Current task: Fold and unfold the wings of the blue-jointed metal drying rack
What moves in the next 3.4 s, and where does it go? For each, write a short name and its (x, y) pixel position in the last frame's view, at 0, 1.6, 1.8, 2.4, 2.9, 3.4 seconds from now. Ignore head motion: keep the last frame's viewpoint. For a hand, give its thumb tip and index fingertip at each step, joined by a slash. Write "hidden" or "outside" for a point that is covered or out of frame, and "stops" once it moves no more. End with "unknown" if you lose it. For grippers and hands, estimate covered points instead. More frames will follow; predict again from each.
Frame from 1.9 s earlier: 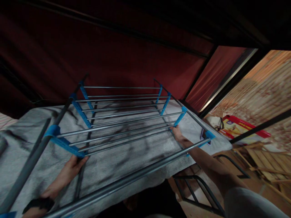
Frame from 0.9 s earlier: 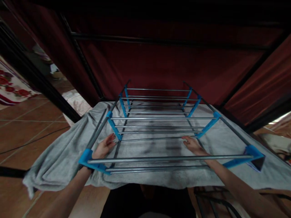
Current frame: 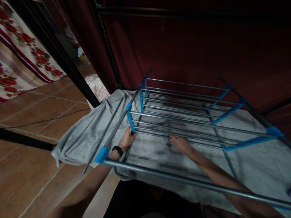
metal rack with blue joints: (182, 124) (184, 124) (184, 124) (174, 122) (171, 121) (178, 123)

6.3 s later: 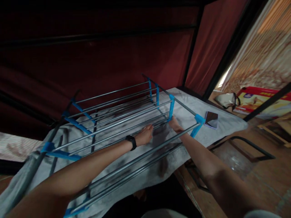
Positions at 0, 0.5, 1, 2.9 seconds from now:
left hand: (151, 137)/(154, 128) (160, 125)/(161, 123) stops

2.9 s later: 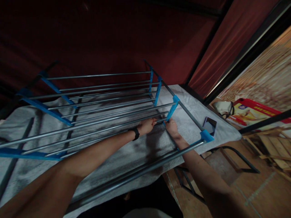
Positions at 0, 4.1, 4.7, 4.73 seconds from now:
left hand: (156, 122)/(158, 123) (147, 127)/(155, 121) (154, 117)/(156, 115) (155, 117)/(156, 115)
right hand: (166, 121)/(165, 121) (165, 123)/(164, 119) (169, 115)/(170, 111) (169, 115)/(170, 111)

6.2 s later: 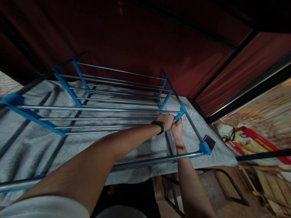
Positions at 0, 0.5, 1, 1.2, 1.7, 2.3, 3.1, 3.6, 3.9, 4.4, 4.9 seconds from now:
left hand: (176, 121)/(172, 121) (176, 121)/(173, 122) (176, 121)/(173, 122) (176, 121)/(173, 122) (176, 121)/(172, 122) (168, 122)/(170, 121) (162, 121)/(164, 122) (161, 122)/(165, 120) (156, 122)/(164, 118) stops

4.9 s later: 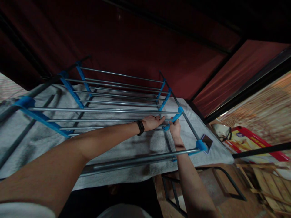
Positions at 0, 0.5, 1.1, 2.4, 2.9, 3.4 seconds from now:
left hand: (155, 123)/(164, 119) (153, 124)/(163, 120) (125, 128)/(136, 121) (43, 95)/(46, 101) (46, 96)/(48, 101) (44, 97)/(50, 100)

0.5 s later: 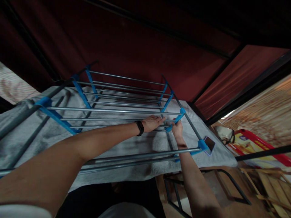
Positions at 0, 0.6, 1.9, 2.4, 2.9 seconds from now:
left hand: (156, 125)/(166, 120) (130, 127)/(141, 121) (60, 96)/(62, 101) (62, 97)/(63, 101) (60, 97)/(64, 101)

